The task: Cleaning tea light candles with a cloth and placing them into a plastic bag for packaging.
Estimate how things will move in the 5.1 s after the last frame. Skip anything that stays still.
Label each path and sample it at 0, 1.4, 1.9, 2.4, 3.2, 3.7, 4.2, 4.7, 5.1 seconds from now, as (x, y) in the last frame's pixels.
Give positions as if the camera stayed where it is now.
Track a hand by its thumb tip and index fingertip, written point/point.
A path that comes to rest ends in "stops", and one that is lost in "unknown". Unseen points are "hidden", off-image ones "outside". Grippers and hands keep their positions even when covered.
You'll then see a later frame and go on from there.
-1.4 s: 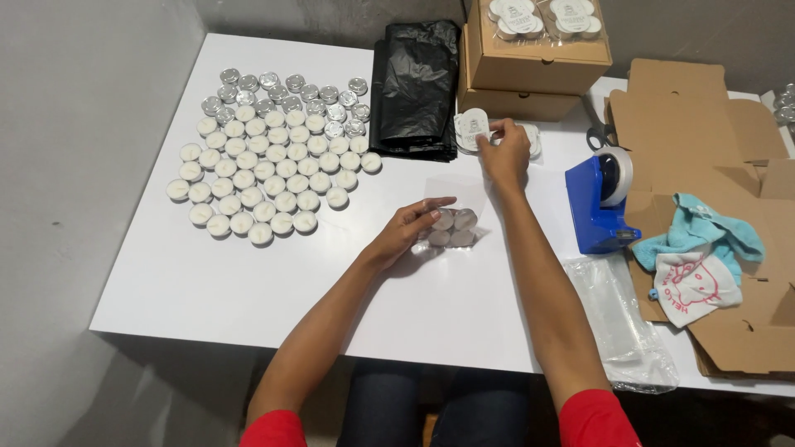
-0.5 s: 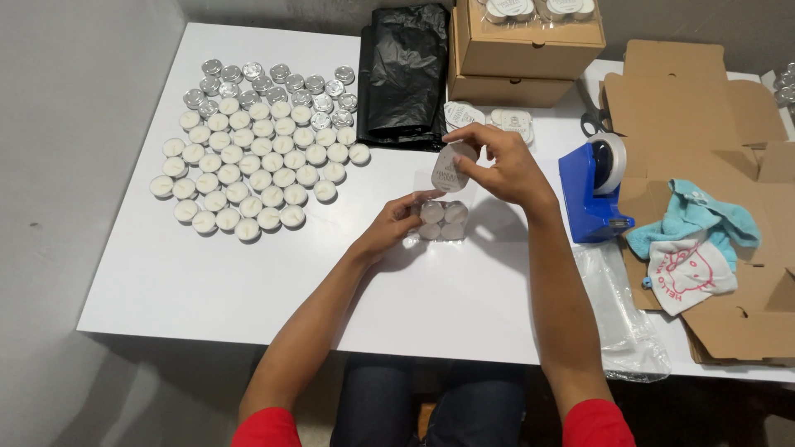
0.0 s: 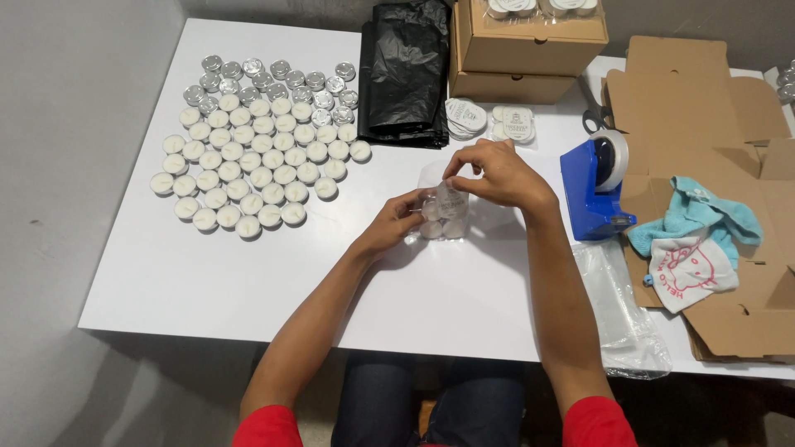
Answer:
white printed paper label: (450, 199) (440, 215) (442, 216) (445, 216) (449, 220) (448, 218) (449, 217) (448, 223) hidden
left hand: (426, 220)/(442, 192) (425, 218)/(443, 188) (427, 195)/(445, 184) (433, 197)/(449, 186) (431, 204)/(431, 201) (433, 201)/(433, 200) (422, 201)/(423, 200) (419, 204)/(418, 213) (415, 203)/(424, 180)
right hand: (450, 181)/(448, 178) (440, 194)/(453, 198) (472, 198)/(470, 167) (464, 196)/(460, 193) (483, 184)/(484, 181) (471, 193)/(470, 199) (478, 190)/(480, 195) (481, 195)/(482, 190) (460, 218)/(464, 203)

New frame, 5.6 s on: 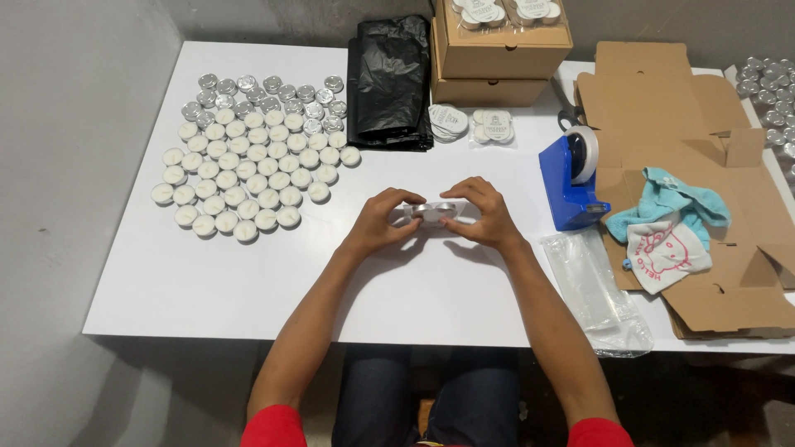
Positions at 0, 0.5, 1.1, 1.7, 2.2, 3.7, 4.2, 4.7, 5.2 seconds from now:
clear plastic bag of tea light candles: (434, 212) (434, 210) (435, 214) (435, 215) (434, 213) (463, 237) (462, 241) (467, 243) (459, 227)
left hand: (419, 220)/(424, 198) (422, 224)/(421, 205) (422, 227)/(423, 207) (422, 226)/(423, 209) (422, 225)/(423, 208) (455, 247)/(455, 247) (453, 252)/(455, 253) (458, 254)/(458, 260) (447, 239)/(443, 220)
right hand: (437, 219)/(443, 199) (442, 212)/(446, 195) (595, 198)/(598, 198) (603, 195)/(598, 196) (602, 212)/(598, 216) (484, 234)/(468, 232) (472, 238)/(459, 232) (466, 247)/(480, 224) (467, 239)/(470, 225)

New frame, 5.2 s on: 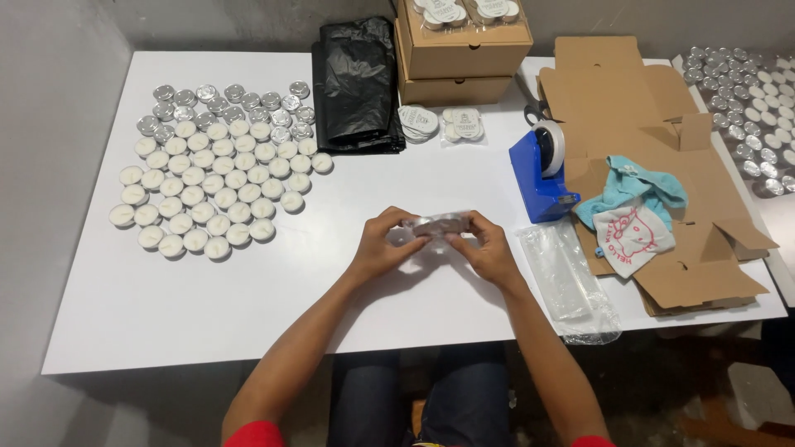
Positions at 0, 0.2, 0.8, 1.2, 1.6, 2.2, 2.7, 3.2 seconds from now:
clear plastic bag of tea light candles: (437, 227) (435, 224) (471, 140) (465, 119) (460, 115) (473, 115) stops
white printed paper label: hidden (435, 220) (474, 137) (467, 116) (463, 111) (475, 112) stops
left hand: (426, 240)/(420, 222) (427, 228)/(421, 213) (387, 202)/(392, 195) (393, 204)/(401, 202) (394, 204)/(401, 202) (385, 197)/(393, 193) (381, 202)/(388, 197) (381, 202)/(389, 198)
right hand: (445, 239)/(448, 224) (442, 228)/(444, 213) (489, 139)/(492, 131) (481, 114)/(490, 106) (463, 123)/(462, 112) (478, 135)/(482, 124) (658, 195)/(657, 189) (684, 193)/(687, 189)

